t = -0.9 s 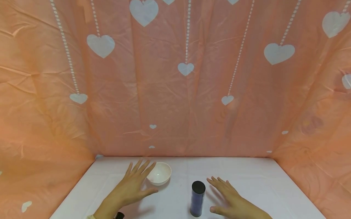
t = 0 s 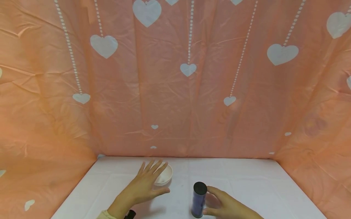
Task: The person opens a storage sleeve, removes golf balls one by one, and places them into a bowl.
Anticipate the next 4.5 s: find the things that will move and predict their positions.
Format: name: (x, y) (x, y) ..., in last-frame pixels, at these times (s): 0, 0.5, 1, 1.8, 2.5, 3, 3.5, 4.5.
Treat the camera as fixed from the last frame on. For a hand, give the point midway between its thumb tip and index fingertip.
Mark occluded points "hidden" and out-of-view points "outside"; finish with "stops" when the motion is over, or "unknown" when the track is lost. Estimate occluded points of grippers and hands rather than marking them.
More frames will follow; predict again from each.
clear plastic storage tube: (199, 201) (198, 201) (198, 201) (194, 197) (197, 193) (198, 193) (197, 192) (195, 194)
black round cap: (200, 188) (200, 188) (199, 187) (186, 183) (184, 185) (183, 187) (181, 188) (179, 193)
blue golf ball: (199, 197) (199, 197) (198, 196) (190, 191) (190, 189) (189, 190) (188, 190) (186, 194)
blue golf ball: (198, 204) (198, 204) (197, 204) (196, 198) (198, 194) (198, 193) stops
left hand: (167, 177) (172, 176) (175, 178) (177, 178) (184, 187) (183, 189) (181, 190) (180, 196)
right hand: (199, 202) (196, 206) (194, 203) (191, 198) stops

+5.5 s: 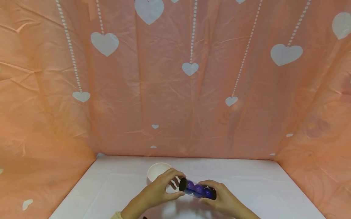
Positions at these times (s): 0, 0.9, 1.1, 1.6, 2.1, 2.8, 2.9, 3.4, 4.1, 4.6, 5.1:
black round cap: (183, 184) (181, 190) (182, 187) (183, 187) (182, 188) (183, 187) (183, 188) (181, 187) (178, 181) (178, 182) (173, 192)
left hand: (183, 186) (181, 193) (182, 190) (184, 189) (182, 190) (183, 190) (183, 190) (181, 190) (177, 182) (177, 184) (172, 193)

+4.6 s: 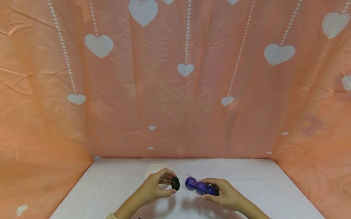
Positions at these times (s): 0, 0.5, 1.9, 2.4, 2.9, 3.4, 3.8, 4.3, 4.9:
black round cap: (175, 183) (171, 193) (160, 211) stops
left hand: (175, 185) (170, 194) (157, 212) (155, 214) (156, 209) (168, 190) (176, 184) (182, 184) (182, 185)

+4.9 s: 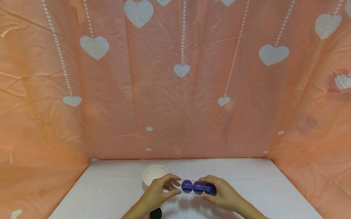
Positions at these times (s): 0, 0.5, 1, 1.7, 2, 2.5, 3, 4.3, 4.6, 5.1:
blue golf ball: (187, 186) (187, 187) (187, 187) (186, 185) (186, 186) (187, 185) (185, 186) (178, 184) (173, 179) (164, 172)
left hand: (180, 186) (180, 187) (180, 186) (179, 186) (179, 186) (180, 186) (180, 187) (176, 185) (171, 179) (162, 173)

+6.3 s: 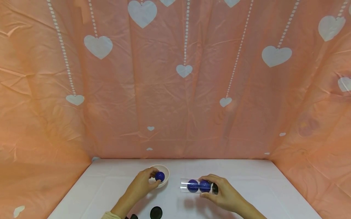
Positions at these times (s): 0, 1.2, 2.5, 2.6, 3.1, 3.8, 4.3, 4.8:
left hand: (158, 179) (170, 177) (180, 186) stops

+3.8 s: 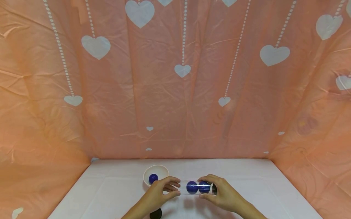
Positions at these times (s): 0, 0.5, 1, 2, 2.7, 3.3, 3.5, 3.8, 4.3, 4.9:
blue golf ball: (192, 187) (191, 188) (191, 188) (181, 189) (181, 189) (175, 183) (172, 179) (164, 173) (161, 174) (161, 176)
left hand: (180, 188) (180, 188) (180, 189) (179, 189) (179, 189) (173, 184) (169, 179) (163, 174) (160, 174) (159, 177)

